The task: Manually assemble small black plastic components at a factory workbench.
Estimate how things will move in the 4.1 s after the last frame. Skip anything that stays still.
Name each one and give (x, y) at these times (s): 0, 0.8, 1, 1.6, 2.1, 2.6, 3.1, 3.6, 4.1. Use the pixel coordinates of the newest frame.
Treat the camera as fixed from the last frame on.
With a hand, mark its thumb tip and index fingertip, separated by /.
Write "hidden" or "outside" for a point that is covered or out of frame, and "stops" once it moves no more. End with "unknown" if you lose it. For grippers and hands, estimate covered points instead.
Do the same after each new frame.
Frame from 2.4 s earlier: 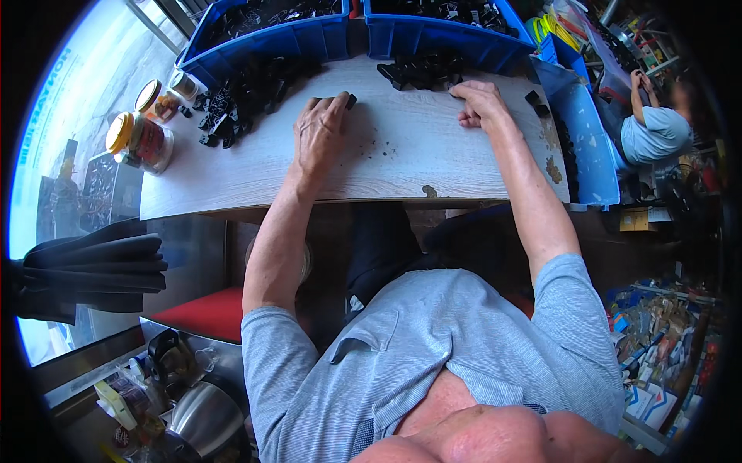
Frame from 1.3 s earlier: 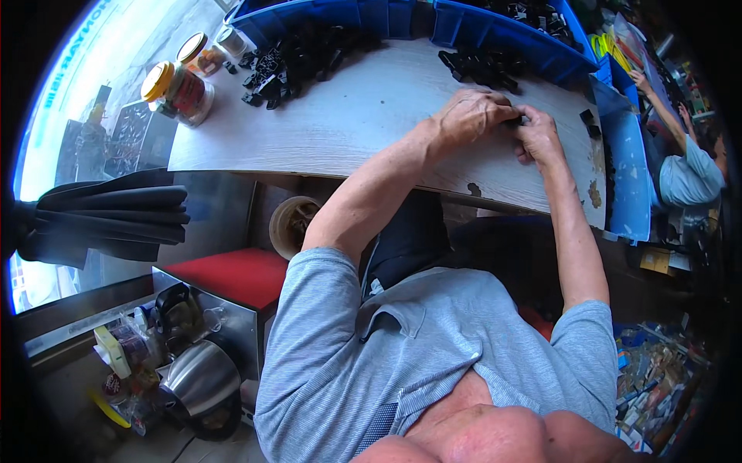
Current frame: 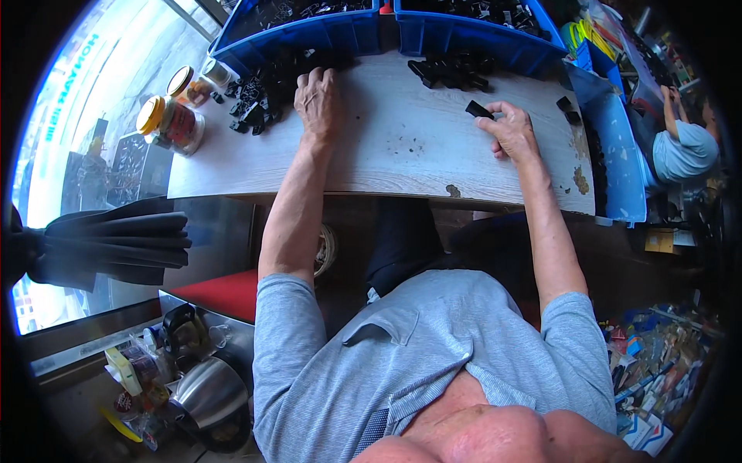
black plastic insert: (475, 109) (480, 106) (484, 105) (557, 110) stops
black plastic housing: (481, 112) (486, 109) (489, 107) (559, 113) stops
black plastic insert: hidden (365, 90) (366, 86) (372, 83) (391, 95) (417, 94) (474, 104) (470, 108) (463, 113)
left hand: (331, 87)/(332, 71) (360, 95)/(357, 81) (364, 95)/(358, 85) (362, 89)/(375, 75) (380, 105)/(387, 91) (416, 104)/(413, 83) (466, 109)/(472, 96) (459, 117)/(467, 104) (450, 116)/(462, 107)
right hand: (478, 119)/(486, 111) (482, 115)/(491, 110) (486, 112)/(493, 109) (562, 108)/(565, 109) (487, 89)/(496, 80) (468, 114)/(480, 118) (478, 116)/(474, 99) (473, 119)/(466, 102) (466, 122)/(459, 109)

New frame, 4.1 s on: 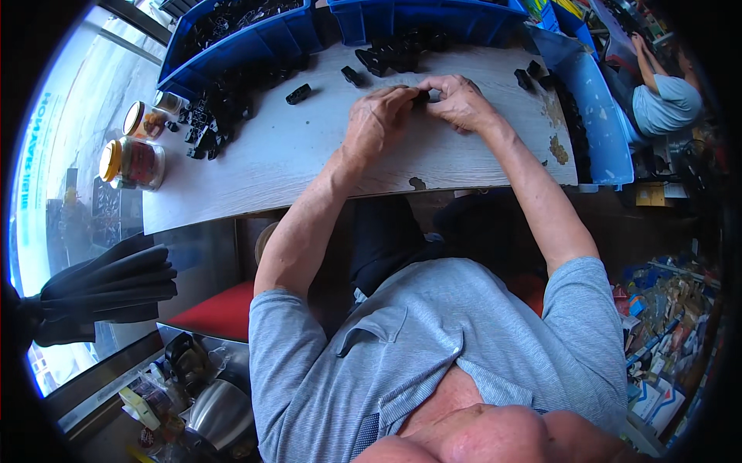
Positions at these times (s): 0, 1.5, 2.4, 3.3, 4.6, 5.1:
black plastic insert: (351, 76) (351, 76) (358, 90) (388, 95) (444, 99) (439, 99)
black plastic insert: (420, 97) (411, 108) (511, 72) hidden hidden hidden
black plastic housing: (425, 97) (415, 109) (517, 74) hidden hidden hidden
black plastic housing: hidden hidden hidden (459, 50) (453, 100) (447, 99)
left hand: (406, 103)/(417, 91) (397, 121)/(407, 102) (359, 114)/(363, 92) (379, 110)/(383, 91) (430, 100)/(447, 90) (427, 101)/(441, 90)
right hand: (426, 106)/(417, 93) (418, 116)/(412, 102) (514, 78)/(518, 78) (450, 43)/(459, 38) (448, 109)/(447, 95) (446, 110)/(447, 95)

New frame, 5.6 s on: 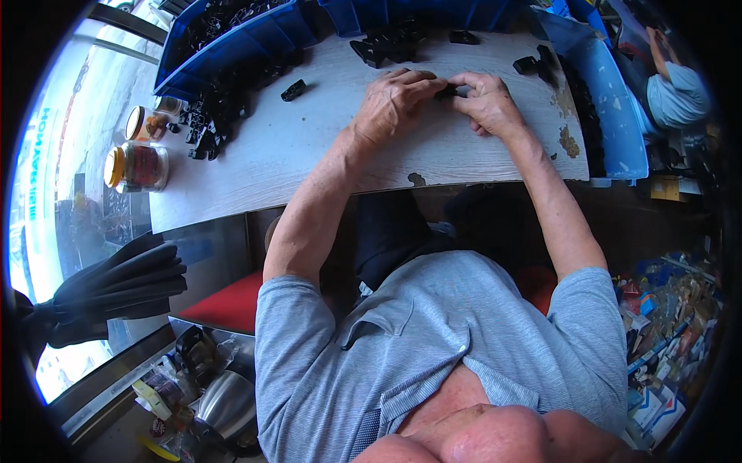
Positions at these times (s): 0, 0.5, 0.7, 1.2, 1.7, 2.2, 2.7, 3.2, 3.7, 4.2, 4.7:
black plastic insert: (443, 90) (443, 92) (436, 88) (463, 62) hidden hidden hidden hidden hidden hidden hidden
black plastic insert: (293, 90) (293, 90) (293, 90) (360, 94) (374, 94) (374, 95) (366, 97) (375, 90) (387, 96) (414, 95) (427, 95)
black plastic housing: (450, 90) (451, 91) (443, 90) (469, 65) hidden hidden hidden hidden hidden hidden hidden
black plastic housing: (464, 37) (464, 37) (464, 37) (464, 37) (464, 37) (457, 40) (438, 99) (423, 105) (414, 103) (420, 99) (429, 97)
left hand: (428, 94)/(444, 81) (426, 106)/(446, 85) (361, 81)/(355, 58) (345, 117)/(352, 88) (362, 111)/(368, 88) (366, 110)/(367, 86) (430, 102)/(434, 95) (369, 106)/(369, 84) (375, 107)/(377, 88) (404, 102)/(407, 85) (414, 101)/(429, 85)
right hand: (453, 99)/(449, 82) (450, 99)/(448, 87) (449, 97)/(451, 85) (470, 70)/(478, 69) (507, 53)/(518, 44) (458, 48)/(467, 39) (442, 93)/(451, 102) (437, 98)/(444, 82) (427, 104)/(432, 91) (429, 101)/(433, 90) (443, 103)/(434, 84)

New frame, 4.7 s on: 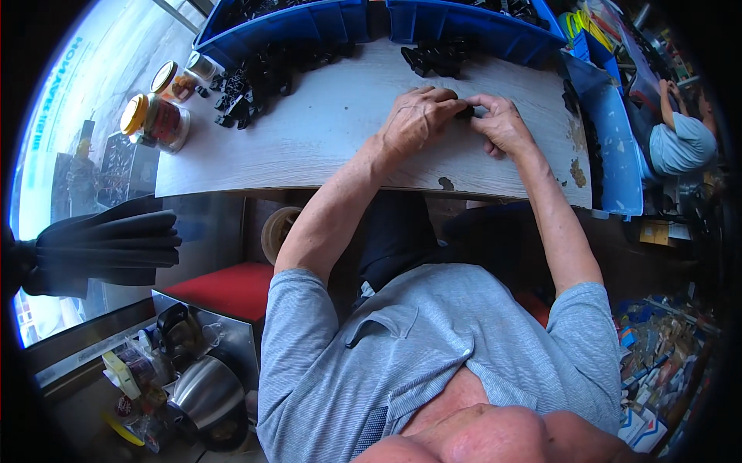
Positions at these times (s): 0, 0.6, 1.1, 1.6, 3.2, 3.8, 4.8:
black plastic insert: (460, 111) (467, 113) (462, 104) (515, 81) hidden hidden hidden
black plastic housing: (466, 112) (472, 114) (469, 108) (519, 85) hidden hidden hidden
black plastic insert: hidden hidden hidden (343, 67) (373, 74) (405, 100) (386, 103)
black plastic housing: hidden hidden hidden hidden (454, 96) (444, 106) (436, 91)
left hand: (448, 114)/(464, 102) (447, 124)/(464, 106) (359, 70)/(363, 56) (357, 86)/(361, 67) (372, 83)/(376, 67) (397, 111)/(402, 94) (384, 100)/(379, 77)
right hand: (472, 121)/(465, 103) (470, 122)/(466, 106) (467, 116)/(472, 106) (515, 88)/(521, 90) (452, 107)/(463, 109) (454, 114)/(463, 112) (468, 104)/(475, 110)

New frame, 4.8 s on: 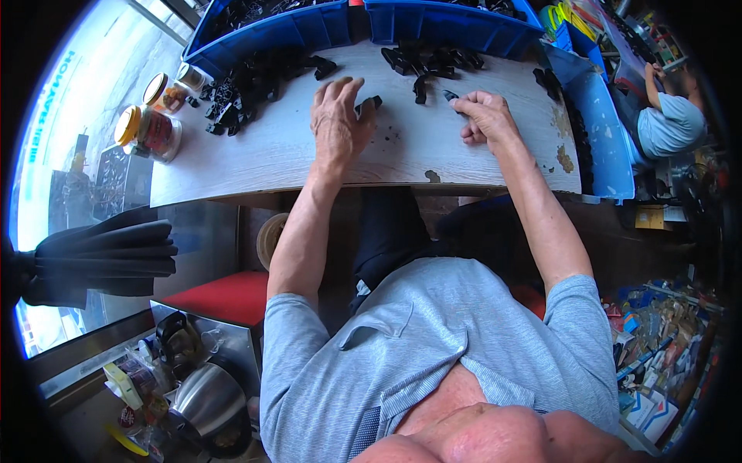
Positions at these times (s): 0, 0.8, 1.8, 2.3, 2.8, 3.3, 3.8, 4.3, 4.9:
black plastic insert: (371, 103) (429, 93) (420, 113) (438, 106) hidden hidden hidden hidden hidden
black plastic housing: (452, 98) (435, 93) (425, 112) (445, 108) hidden hidden hidden hidden hidden
black plastic housing: (420, 90) (420, 90) (420, 90) (420, 90) (420, 90) (420, 91) (403, 96) (407, 95) (412, 98)
black plastic insert: hidden hidden hidden hidden hidden (348, 84) (369, 87) (405, 87) (405, 99)
left hand: (369, 100)/(363, 78) (424, 100)/(425, 90) (398, 132)/(416, 112) (340, 76)/(334, 61) (333, 76)/(328, 80) (336, 94)/(349, 77) (363, 96)/(365, 82) (394, 97)/(402, 84) (397, 101)/(404, 88)
right hand: (452, 99)/(459, 105) (435, 106)/(435, 107) (419, 126)/(414, 106) (444, 116)/(451, 110) (510, 94)/(515, 88) (430, 98)/(423, 77) (422, 97)/(425, 87) (417, 101)/(413, 92) (417, 108)/(414, 93)

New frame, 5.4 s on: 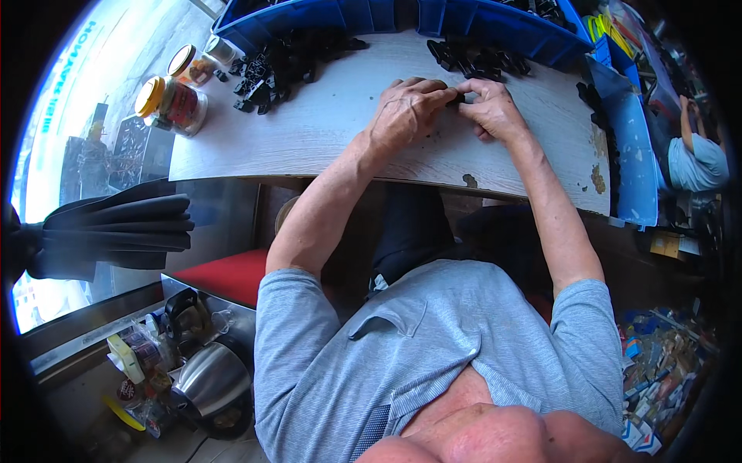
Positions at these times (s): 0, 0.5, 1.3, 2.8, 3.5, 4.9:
black plastic insert: hidden hidden (383, 59) (464, 105) (512, 90) hidden
black plastic housing: hidden hidden hidden (470, 105) (518, 94) hidden
left hand: (438, 104)/(455, 91) (393, 74)/(396, 56) (379, 72)/(384, 57) (445, 114)/(464, 98) (353, 56)/(356, 39) (407, 82)/(407, 73)
right hand: (460, 108)/(454, 92) (461, 103)/(468, 92) (518, 86)/(526, 78) (459, 115)/(454, 100) (512, 100)/(518, 95) (523, 77)/(529, 65)

